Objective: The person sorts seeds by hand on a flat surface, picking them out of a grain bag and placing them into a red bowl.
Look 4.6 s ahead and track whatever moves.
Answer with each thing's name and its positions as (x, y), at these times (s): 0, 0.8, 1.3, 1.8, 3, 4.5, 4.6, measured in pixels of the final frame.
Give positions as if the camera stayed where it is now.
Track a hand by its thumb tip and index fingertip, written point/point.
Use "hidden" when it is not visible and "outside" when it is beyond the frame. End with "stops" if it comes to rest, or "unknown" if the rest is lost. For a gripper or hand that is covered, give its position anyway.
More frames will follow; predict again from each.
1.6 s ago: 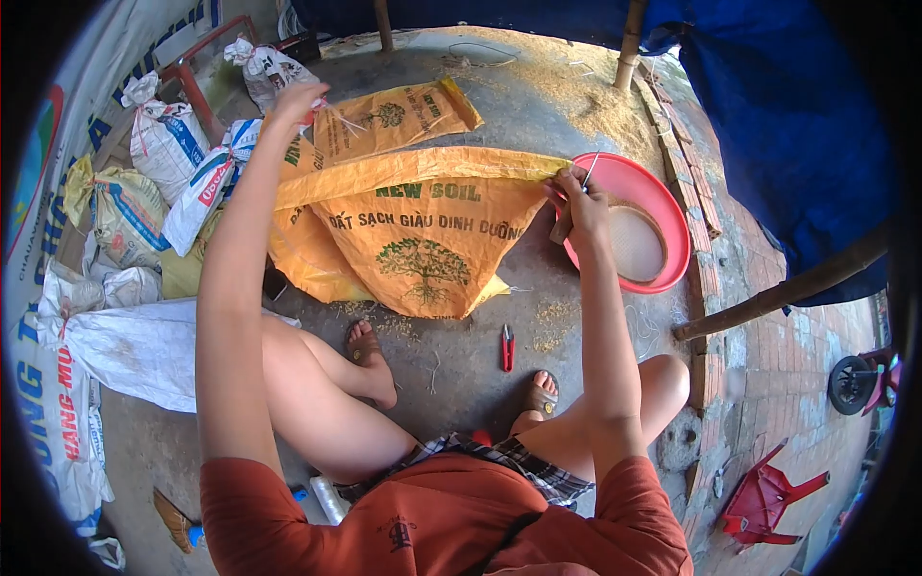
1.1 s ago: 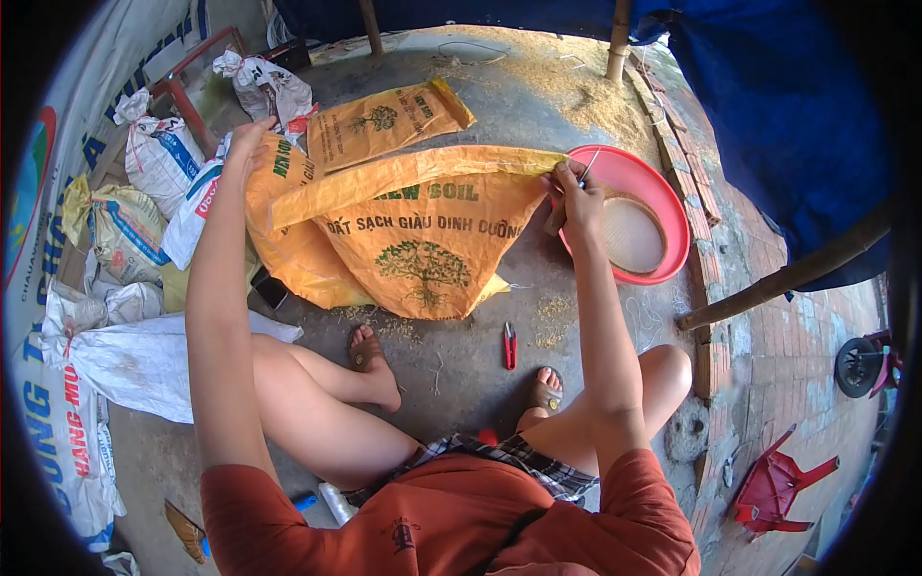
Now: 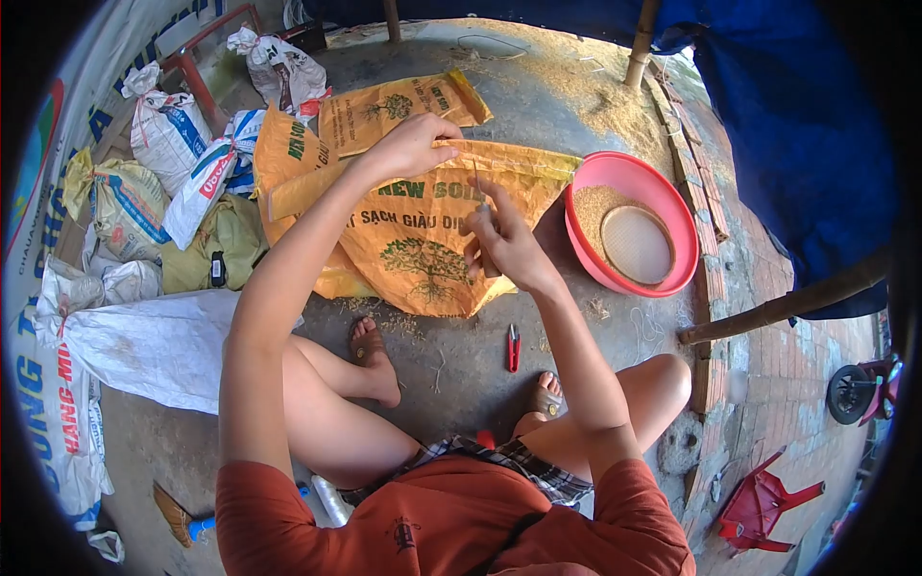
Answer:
thin white string: (497, 163) (501, 168) (502, 167) (506, 171) hidden (516, 196) (476, 181)
left hand: (457, 153)/(454, 144) (459, 165)/(459, 147) (458, 165)/(460, 149) (465, 164)/(465, 151) (474, 164)/(483, 160) (495, 143)/(480, 186) (489, 151)/(467, 185)
right hand: (473, 215)/(475, 191) (472, 209)/(465, 193) (476, 207)/(467, 191) (486, 202)/(466, 188) (493, 206)/(473, 199) (471, 218)/(470, 227) (470, 220)/(469, 227)

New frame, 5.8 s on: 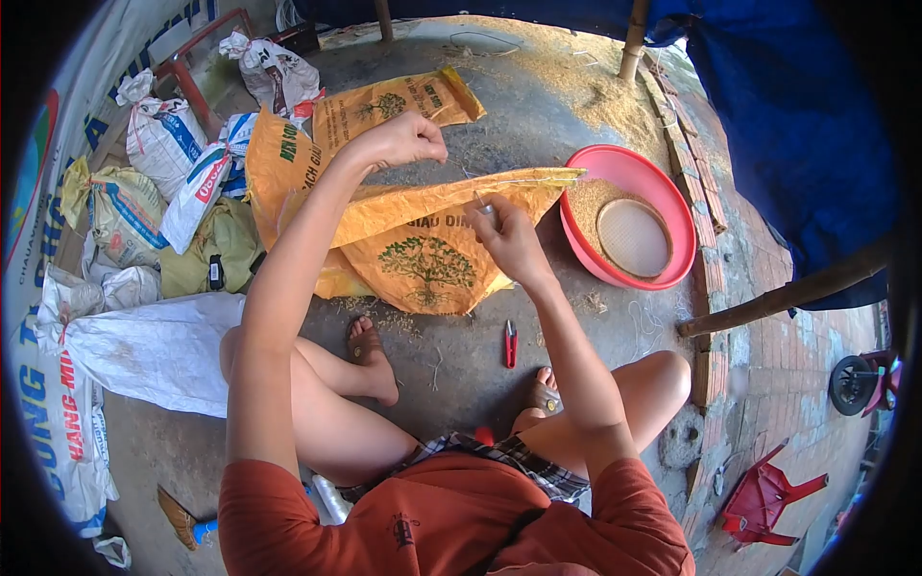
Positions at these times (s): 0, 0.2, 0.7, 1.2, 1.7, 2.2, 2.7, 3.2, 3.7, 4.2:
wooden-handled sewing awl: (487, 212) (489, 210) (495, 224) (498, 228) (496, 226) (500, 224) (501, 217) (491, 238) (513, 197) (507, 203)
thin white string: (464, 170) (462, 170) (455, 149) (478, 168) (506, 171) (503, 168) (498, 165) (460, 177) (478, 158) (477, 157)
left hand: (443, 157)/(438, 160) (440, 155)/(435, 160) (435, 125)/(438, 141) (475, 169)/(463, 154) (473, 168)/(460, 155) (466, 162)/(464, 149) (464, 157)/(459, 144) (454, 146)/(448, 134) (448, 151)/(447, 146) (458, 155)/(451, 151)
right hand: (470, 213)/(472, 217) (475, 213)/(478, 212) (487, 199)/(474, 214) (487, 199)/(479, 207) (488, 195)/(485, 182) (504, 190)/(479, 180) (496, 195)/(473, 188) (480, 210)/(463, 218) (491, 200)/(495, 190) (489, 204)/(490, 198)

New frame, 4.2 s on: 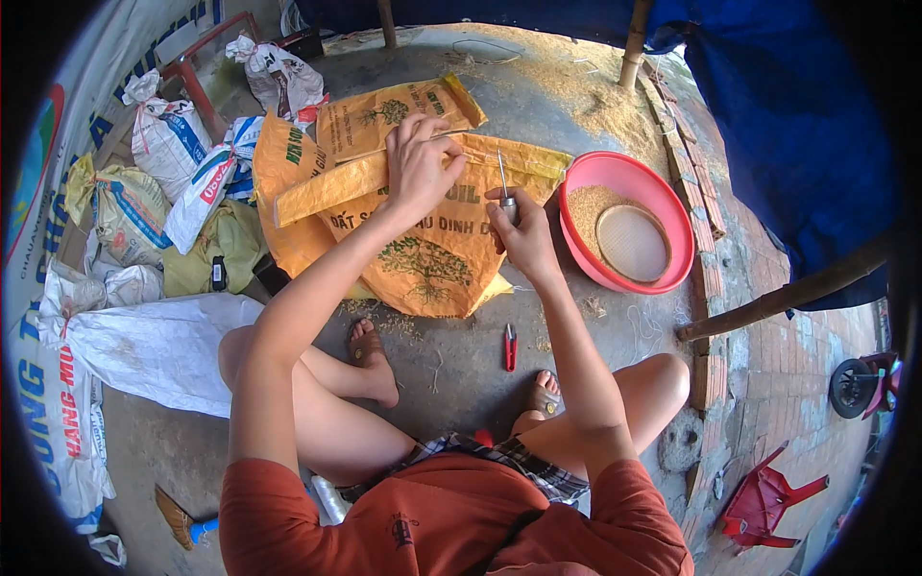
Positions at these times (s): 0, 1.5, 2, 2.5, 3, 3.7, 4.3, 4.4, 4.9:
orange woven soil sack: (426, 225) (428, 231) (429, 235) (429, 237) (429, 234) (428, 233) (419, 233) (417, 238) (398, 236)
wooden-handled sewing awl: (507, 206) (515, 198) (519, 198) (520, 199) (521, 202) (512, 204) (489, 211) (466, 227) (430, 238)
thin white string: (478, 161) (485, 152) (491, 176) (499, 184) (488, 180) (474, 194) (409, 198) (396, 251) (480, 184)
left hand: (460, 159)/(453, 155) (469, 158)/(465, 157) (485, 176)/(484, 169) (482, 182)/(499, 172) (479, 179)/(487, 169) (468, 171)/(466, 179) (367, 197)/(371, 198) (356, 243)/(366, 237) (466, 158)/(475, 160)
right hand: (490, 206)/(490, 201) (495, 193)/(501, 191) (497, 194)/(495, 197) (497, 193)/(493, 197) (497, 192)/(494, 194) (488, 197)/(484, 195) (464, 209)/(465, 183) (443, 226)/(444, 213) (422, 244)/(429, 235)

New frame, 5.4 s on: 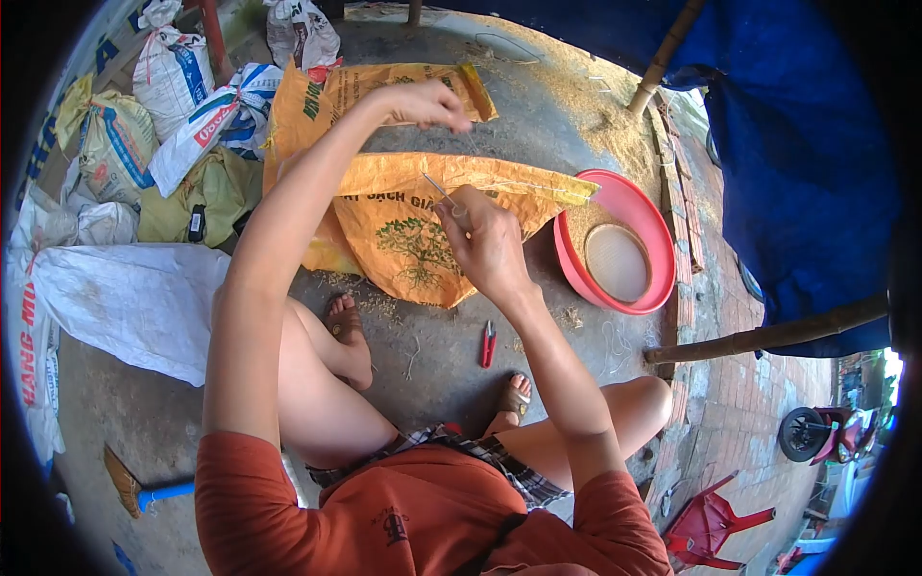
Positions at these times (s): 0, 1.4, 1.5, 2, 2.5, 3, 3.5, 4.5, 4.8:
orange woven soil sack: (418, 212) (421, 207) (426, 205) (429, 204) (433, 206) (440, 205) (436, 207) (476, 205) (485, 206)
wooden-handled sewing awl: (455, 209) (582, 156) (585, 156) (583, 161) (599, 175) (594, 180) (589, 186) (623, 183) (629, 194)
thin white string: (483, 154) (478, 133) (470, 133) (474, 134) hidden hidden hidden (519, 136) (494, 118)
left hand: (470, 128)/(451, 134) (456, 128)/(458, 132) (454, 133)/(449, 134) (449, 124)/(437, 122) (470, 135)/(451, 111) (471, 144)/(460, 118) (438, 150)/(431, 130) (493, 135)/(487, 121) (482, 108)/(478, 106)
right hand: (445, 213)/(456, 210) (561, 162)/(567, 164) (563, 160)/(571, 167) (561, 160)/(569, 169) (583, 164)/(580, 167) (576, 171)/(575, 170) (571, 175)/(566, 174) (610, 163)/(610, 165) (620, 174)/(616, 175)

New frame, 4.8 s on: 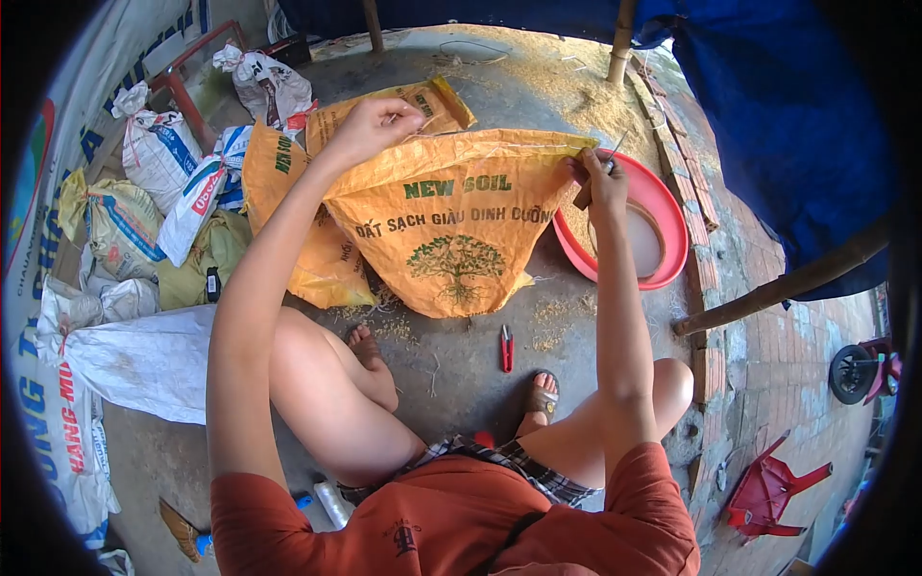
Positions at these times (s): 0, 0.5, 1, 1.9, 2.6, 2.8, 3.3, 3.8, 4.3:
orange woven soil sack: (454, 217) (447, 218) (444, 217) (441, 220) (439, 224) stops
wooden-handled sewing awl: (602, 168) (522, 168) (496, 194) (472, 191) (463, 191) stops
thin white string: (436, 131) (369, 136) (346, 140) (471, 150) (469, 155) (474, 159) (477, 161) (477, 166) (479, 169)
left hand: (421, 126)/(420, 124) (340, 95)/(352, 99) (340, 105)/(332, 99) (439, 156)/(439, 139) (444, 159)/(443, 141) (445, 159)/(445, 145) (445, 161)/(449, 143) (443, 165)/(452, 150) (447, 165)/(454, 153)
right hand: (587, 150)/(584, 151) (504, 159)/(501, 157) (474, 201)/(485, 201) (465, 188)/(462, 195) (457, 191)/(451, 196) (464, 188)/(450, 190) (464, 190)/(447, 193) (459, 200)/(461, 192) (461, 201)/(459, 196)

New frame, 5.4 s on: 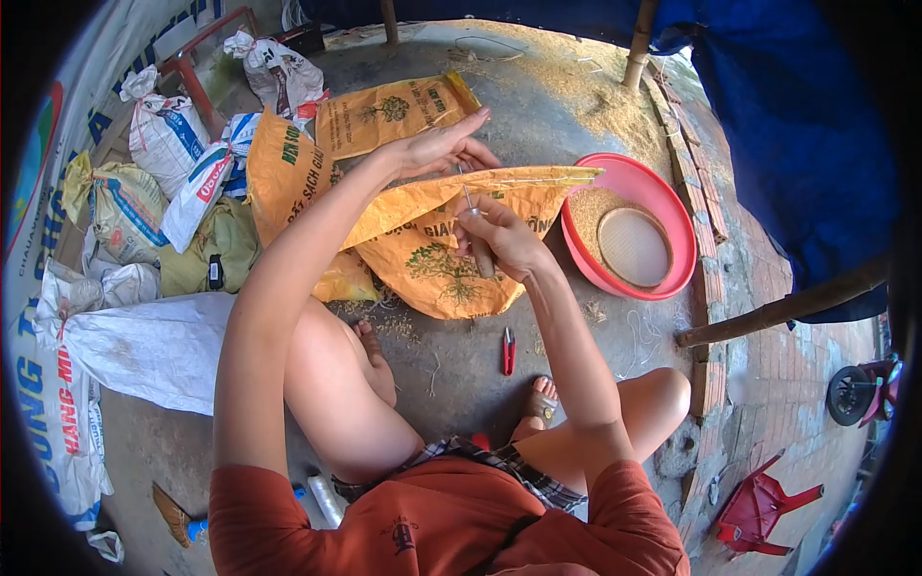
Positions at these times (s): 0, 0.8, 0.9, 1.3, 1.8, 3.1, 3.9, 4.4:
wooden-handled sewing awl: (475, 223) (482, 242) (482, 237) (484, 235) (479, 236) (488, 233) (489, 203) (482, 200)
thin white string: (486, 184) (471, 196) (476, 203) (479, 186) (465, 179) (493, 179) (498, 163) (493, 162)
left hand: (485, 114)/(495, 167) (469, 168)/(459, 195) (472, 184)/(463, 205) (463, 186)/(461, 191) (448, 171)/(448, 166) (462, 189)/(453, 168) (469, 161)/(464, 147) (467, 156)/(462, 143)
right hand: (461, 214)/(456, 213) (461, 238)/(462, 234) (464, 244)/(464, 240) (469, 235)/(469, 232) (465, 225)/(459, 224) (476, 203)/(462, 207) stops

